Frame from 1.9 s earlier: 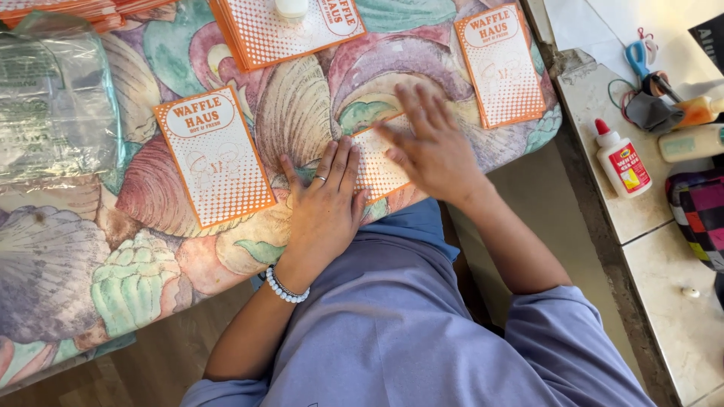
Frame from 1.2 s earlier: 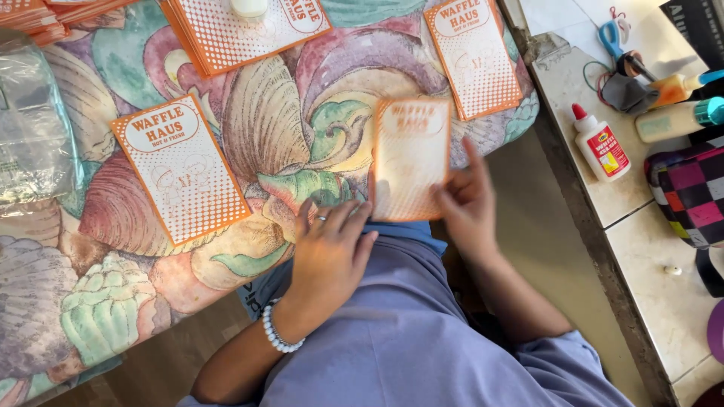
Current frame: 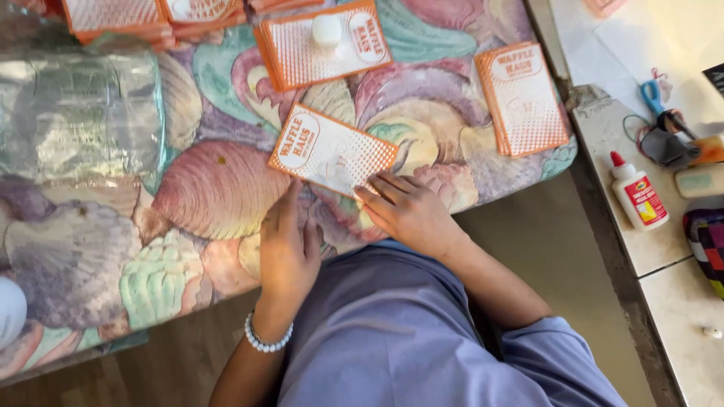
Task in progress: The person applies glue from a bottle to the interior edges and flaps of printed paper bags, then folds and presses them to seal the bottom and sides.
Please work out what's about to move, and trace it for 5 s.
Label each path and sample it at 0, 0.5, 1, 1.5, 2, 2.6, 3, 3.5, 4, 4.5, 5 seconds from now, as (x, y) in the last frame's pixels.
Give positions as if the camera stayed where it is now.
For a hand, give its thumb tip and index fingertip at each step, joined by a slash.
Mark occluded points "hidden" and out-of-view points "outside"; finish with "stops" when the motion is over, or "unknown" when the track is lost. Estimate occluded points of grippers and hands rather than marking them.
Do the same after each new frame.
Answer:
orange and white Waffle Haus paper bag: (334, 154) (342, 156) (394, 116) (405, 127) (404, 129) (409, 124) stops
white glue bottle with red tip: (639, 194) (639, 194) (639, 194) (639, 194) (640, 194) (555, 186) (489, 180) (436, 172) (450, 170) (450, 171) (457, 169)
left hand: (309, 221)/(298, 182) (353, 207)/(345, 176) (394, 169)/(383, 157) (392, 166)/(414, 147) (386, 169)/(416, 138) (388, 167)/(406, 136) (384, 182)/(401, 147) stops
right hand: (364, 206)/(357, 192) (400, 176)/(410, 154) (458, 134)/(476, 112) (567, 170)/(587, 145) (626, 217)/(645, 178) unknown

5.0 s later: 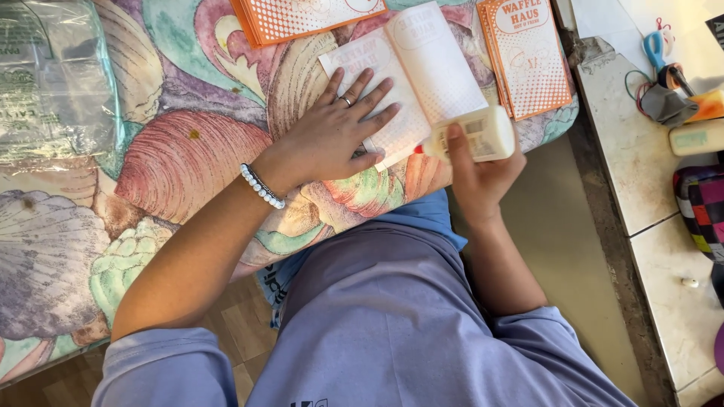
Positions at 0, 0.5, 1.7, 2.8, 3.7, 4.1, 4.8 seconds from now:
orange and white Waffle Haus paper bag: (403, 84) (404, 84) (404, 84) (396, 81) (392, 98) stops
white glue bottle with red tip: (472, 136) (485, 130) (472, 136) (585, 129) (453, 164) (457, 163) (452, 170)
left hand: (381, 158)/(399, 106) (382, 158)/(399, 107) (382, 159)/(399, 106) (395, 152)/(395, 116) (376, 182)/(387, 141) stops
right hand: (451, 128)/(472, 122) (467, 118)/(481, 121) (455, 126)/(470, 131) (578, 122)/(609, 129) (431, 156)/(449, 153) (435, 160)/(455, 153) (434, 164)/(466, 159)

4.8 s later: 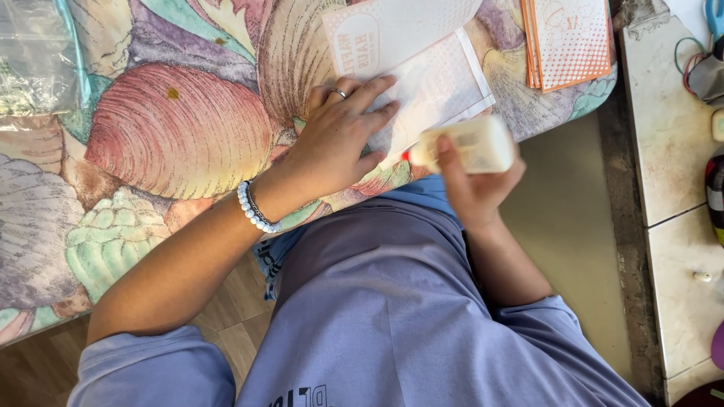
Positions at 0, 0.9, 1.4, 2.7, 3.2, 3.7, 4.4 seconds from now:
orange and white Waffle Haus paper bag: (407, 60) (409, 59) (406, 61) (414, 57) (405, 59) (450, 92) (444, 101)
white glue bottle with red tip: (466, 147) (539, 110) (549, 104) outside (675, 131) (682, 133) (682, 133)
left hand: (380, 156)/(395, 108) (380, 156)/(397, 108) (380, 155)/(396, 108) (378, 77)/outside (369, 70)/outside (433, 163)/(426, 51) (413, 97)/(416, 92)
right hand: (446, 139)/(483, 136) (526, 100)/(580, 100) (534, 91)/(563, 91) (720, 133)/outside (684, 142)/(695, 147) (714, 139)/outside (579, 118)/(648, 82)

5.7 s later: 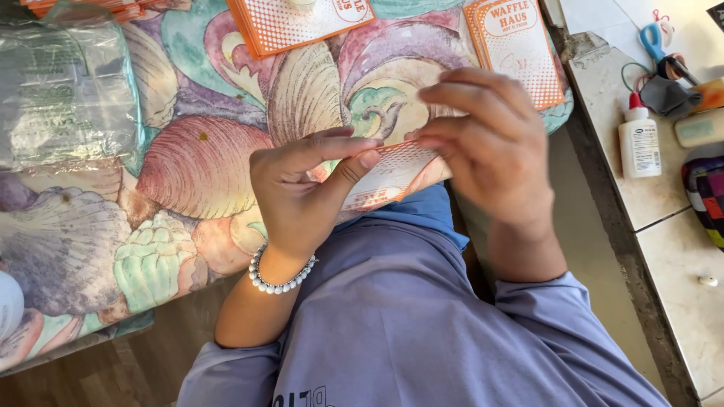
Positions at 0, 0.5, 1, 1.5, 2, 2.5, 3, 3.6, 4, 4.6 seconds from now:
orange and white Waffle Haus paper bag: (387, 175) (378, 164) (395, 125) (396, 133) (388, 136) (374, 148) (387, 142) (444, 159) (518, 61) hidden
stack of Waffle Haus paper bags: (515, 55) (515, 55) (515, 55) (515, 55) (515, 55) (515, 55) (515, 55) (515, 55) (515, 55) (551, 26)
left hand: (373, 151)/(366, 144) (373, 141)/(348, 95) (332, 103)/(328, 97) (325, 111)/(318, 105) (317, 126)/(307, 93) (358, 184)/(346, 137) (352, 179)/(333, 131) (418, 205)/(403, 163) (505, 80)/(475, 42) (506, 55)/(510, 16)
right hand: (419, 137)/(424, 130) (402, 148)/(430, 51) (440, 109)/(487, 45) (461, 102)/(520, 48) (421, 88)/(426, 79) (363, 157)/(351, 126) (422, 118)/(414, 93) (464, 176)/(512, 133) (535, 64)/(582, 14) (540, 52)/(577, 2)

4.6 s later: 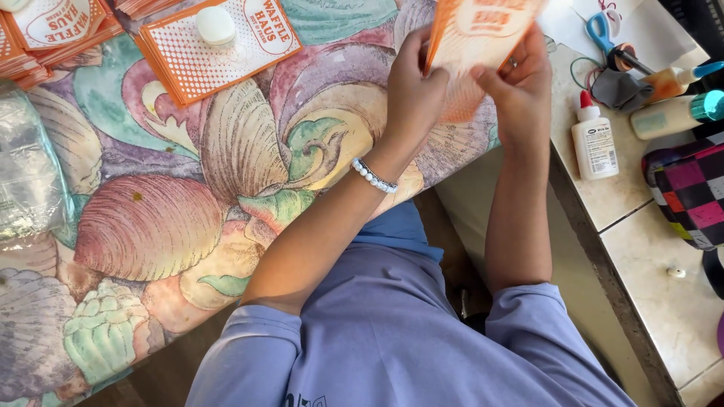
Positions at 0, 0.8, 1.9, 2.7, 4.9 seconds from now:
stack of Waffle Haus paper bags: (481, 40) (447, 20) (386, 2) (380, 5) (369, 8)
left hand: (439, 73)/(438, 31) (420, 40)/(411, 14) (366, 58)/outside (365, 48)/outside (327, 85)/(336, 55)
right hand: (473, 68)/(504, 12) (444, 51)/outside (419, 31)/outside (375, 39)/outside unknown

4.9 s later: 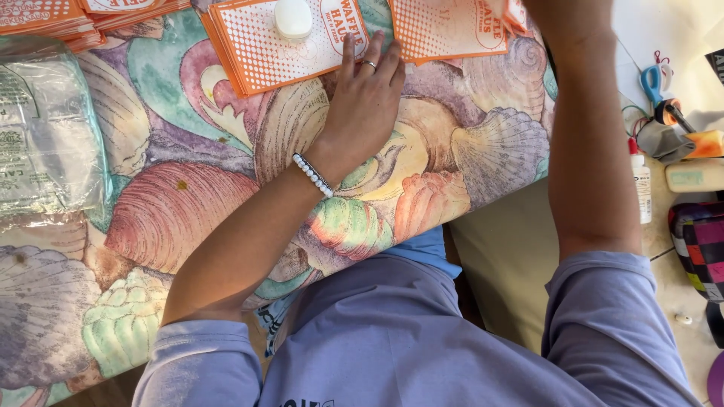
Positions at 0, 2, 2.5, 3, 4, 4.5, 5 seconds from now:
stack of Waffle Haus paper bags: (449, 23) hidden (484, 30) (479, 23) (464, 4) (469, 29) (451, 10)
left hand: (389, 92)/(403, 62) (411, 102)/(403, 111) (409, 72)/(404, 84) (404, 14)/outside (444, 31)/(433, 18) (422, 39)/outside (416, 66)/outside

